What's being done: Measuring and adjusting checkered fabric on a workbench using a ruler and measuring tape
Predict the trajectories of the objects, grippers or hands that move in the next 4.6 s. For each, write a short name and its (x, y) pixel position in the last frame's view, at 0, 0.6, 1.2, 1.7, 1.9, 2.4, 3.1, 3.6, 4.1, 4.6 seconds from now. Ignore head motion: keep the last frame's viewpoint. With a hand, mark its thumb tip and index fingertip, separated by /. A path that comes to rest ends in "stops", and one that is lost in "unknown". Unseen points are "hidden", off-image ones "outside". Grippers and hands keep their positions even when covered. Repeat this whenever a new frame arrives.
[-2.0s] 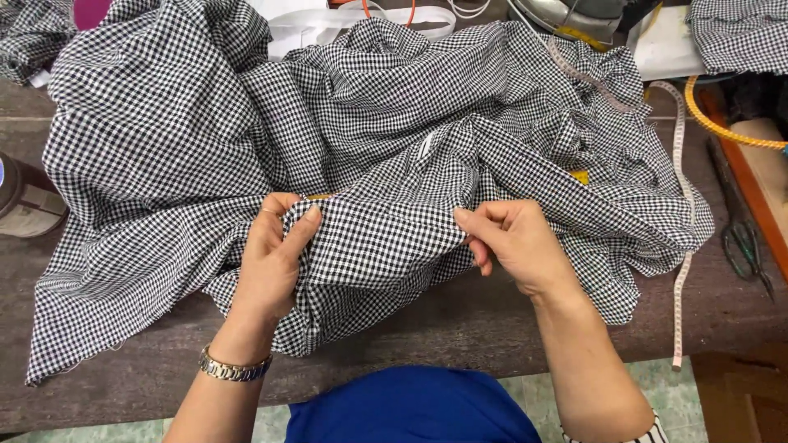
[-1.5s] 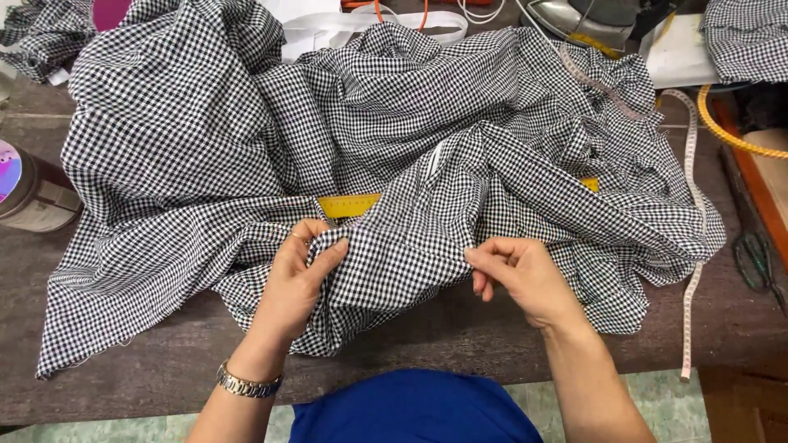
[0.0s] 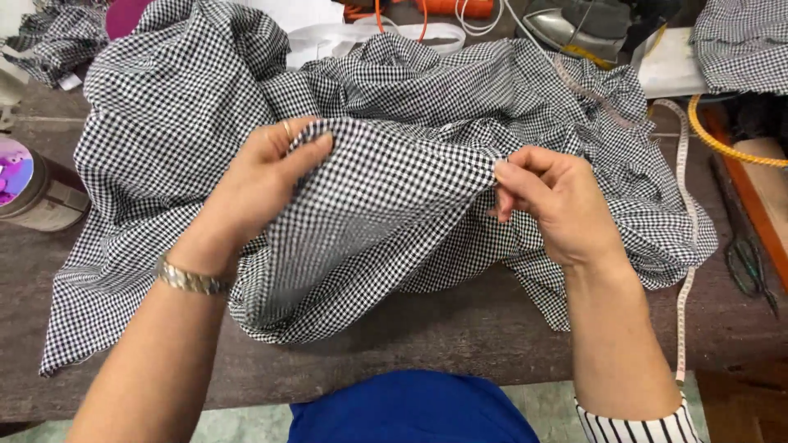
black-and-white checkered garment: (351, 203) (356, 200) (357, 203) (352, 204) (351, 207) (354, 210) (350, 216) (331, 211) (345, 203) (325, 227)
left hand: (335, 143)/(351, 148) (333, 127)/(344, 139) (324, 146)/(335, 153) (330, 143)/(338, 155) (329, 157)/(334, 158) (319, 182)/(314, 168) (308, 242)/(292, 210) (349, 271)/(353, 254) (243, 249)/(247, 237) (222, 338)/(230, 318)
right hand: (496, 165)/(495, 182) (472, 180)/(466, 194) (459, 183)/(454, 198) (462, 173)/(456, 186) (468, 168)/(462, 181) (466, 183)/(463, 198) (397, 279)/(404, 296) (572, 244)/(600, 223) (750, 225)/(754, 208) (687, 213)/(668, 215)

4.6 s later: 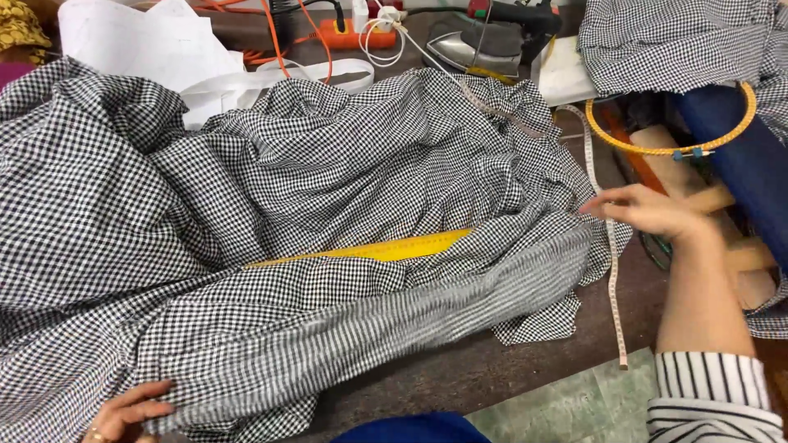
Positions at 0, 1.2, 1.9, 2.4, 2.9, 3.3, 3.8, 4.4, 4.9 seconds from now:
black-and-white checkered garment: (252, 289) (255, 282) (273, 267) (271, 262) (271, 259) (270, 258) (273, 266) (241, 265) (238, 282)
left hand: (155, 435)/(162, 409) (85, 320)/(71, 315) (206, 260)/(206, 263) (257, 285)/(225, 323) (229, 283)/(231, 309) (231, 295)/(233, 315) (241, 297)/(222, 306) (266, 285)/(254, 279) (228, 407)/(226, 378)

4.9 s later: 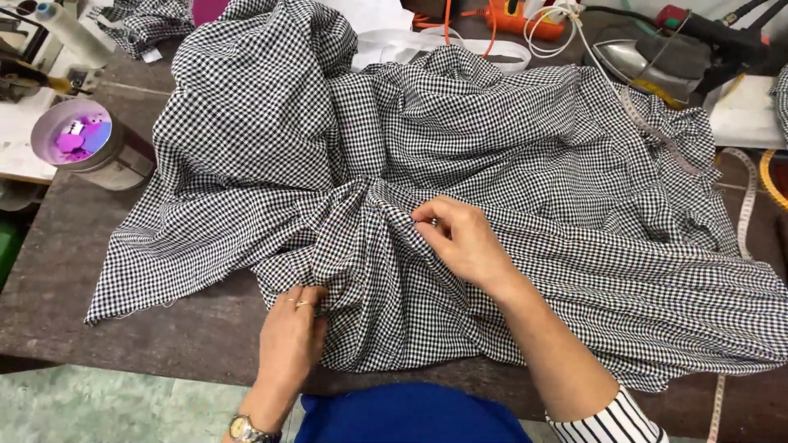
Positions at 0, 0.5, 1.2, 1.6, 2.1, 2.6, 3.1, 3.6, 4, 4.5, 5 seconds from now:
left hand: (317, 320)/(323, 294) (239, 303)/(248, 280) (393, 304)/(373, 287) (377, 305)/(370, 303) (372, 328)/(367, 314) (398, 274)/(383, 258) (398, 260)/(397, 260) (400, 258)/(399, 258) (306, 312)/(263, 296) (269, 304)/(265, 289) (234, 277)/(226, 267)
right hand: (416, 228)/(412, 223) (438, 224)/(433, 222) (439, 226)/(428, 221) (436, 223)/(432, 223) (428, 242)/(426, 243) (414, 260)/(411, 256) (419, 257)/(414, 251) (422, 245)/(412, 243) (490, 209)/(481, 201) (498, 290)/(487, 287) (474, 333)/(470, 326)

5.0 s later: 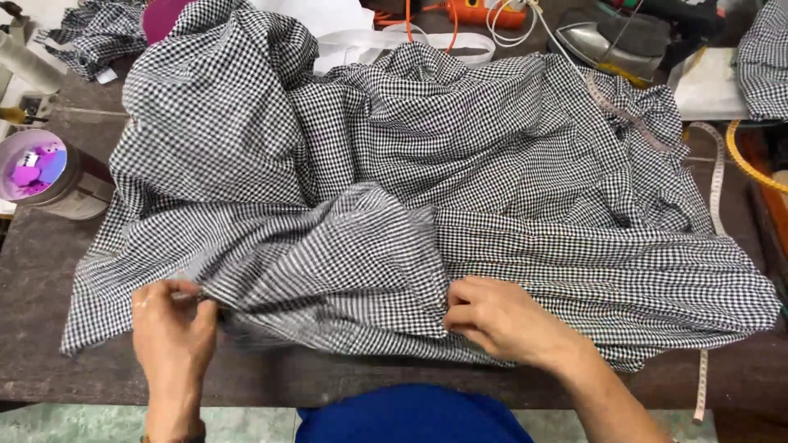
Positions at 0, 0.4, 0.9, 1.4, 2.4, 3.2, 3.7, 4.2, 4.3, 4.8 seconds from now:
black-and-white checkered garment: (345, 234) (363, 228) (363, 231) (364, 227) (358, 243) stops
left hand: (207, 302)/(198, 293) (355, 244)/(359, 190) (346, 236)/(348, 210) (358, 274)/(350, 266) (325, 240)/(352, 227) (260, 209)/(264, 189) (317, 303)/(311, 269) (324, 289)/(308, 270) (336, 304)/(312, 268) (300, 268)/(302, 238)
right hand: (456, 334)/(452, 327) (436, 345)/(437, 343) (426, 332)/(422, 326) (424, 341)/(421, 335) (431, 350)/(429, 342) (414, 347)/(413, 346) (409, 349)/(405, 343) stops

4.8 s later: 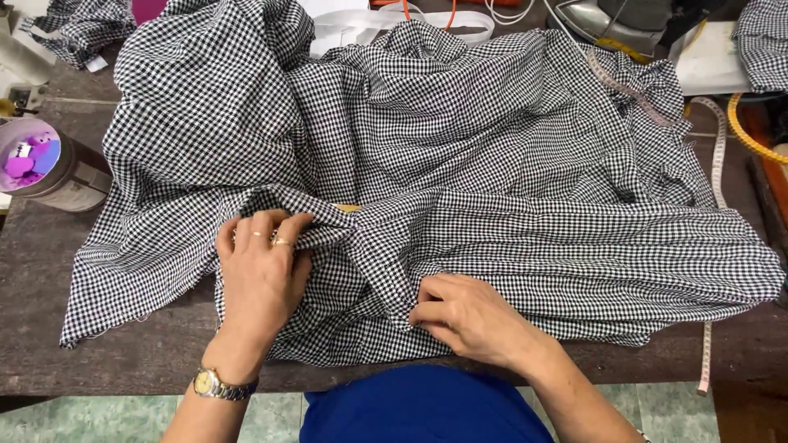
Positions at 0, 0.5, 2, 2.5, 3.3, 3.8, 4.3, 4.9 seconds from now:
left hand: (305, 248)/(306, 217) (399, 329)/(388, 318) (395, 321)/(402, 310) (406, 317)/(403, 312) (399, 321)/(396, 317) (402, 325)/(401, 322) (382, 290)/(386, 275) (396, 169)/(401, 160)
right hand: (419, 326)/(413, 318) (419, 322)/(411, 312) (417, 308)/(420, 305) (427, 305)/(428, 292) (420, 317)/(414, 306) (417, 323)/(413, 309) (415, 317)/(411, 310) (416, 247)/(406, 242)

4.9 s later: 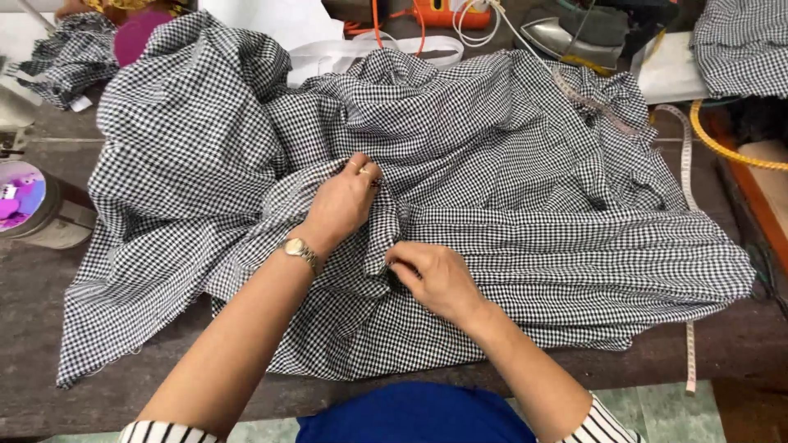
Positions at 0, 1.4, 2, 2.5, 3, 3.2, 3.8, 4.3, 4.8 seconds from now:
black-and-white checkered garment: (345, 252) (336, 240) (360, 171) (406, 95) (384, 201) (379, 203) (392, 196) (312, 213) (303, 210)
left hand: (372, 191)/(376, 182) (282, 321)/(279, 316) (360, 278)/(296, 248) (162, 150)/(142, 133) (254, 178)/(242, 154) (292, 236)/(277, 220) (129, 208)/(117, 214) (153, 314)/(125, 297) (450, 242)/(442, 215)
right hand: (394, 266)/(384, 262) (447, 142)/(445, 141) outside unknown

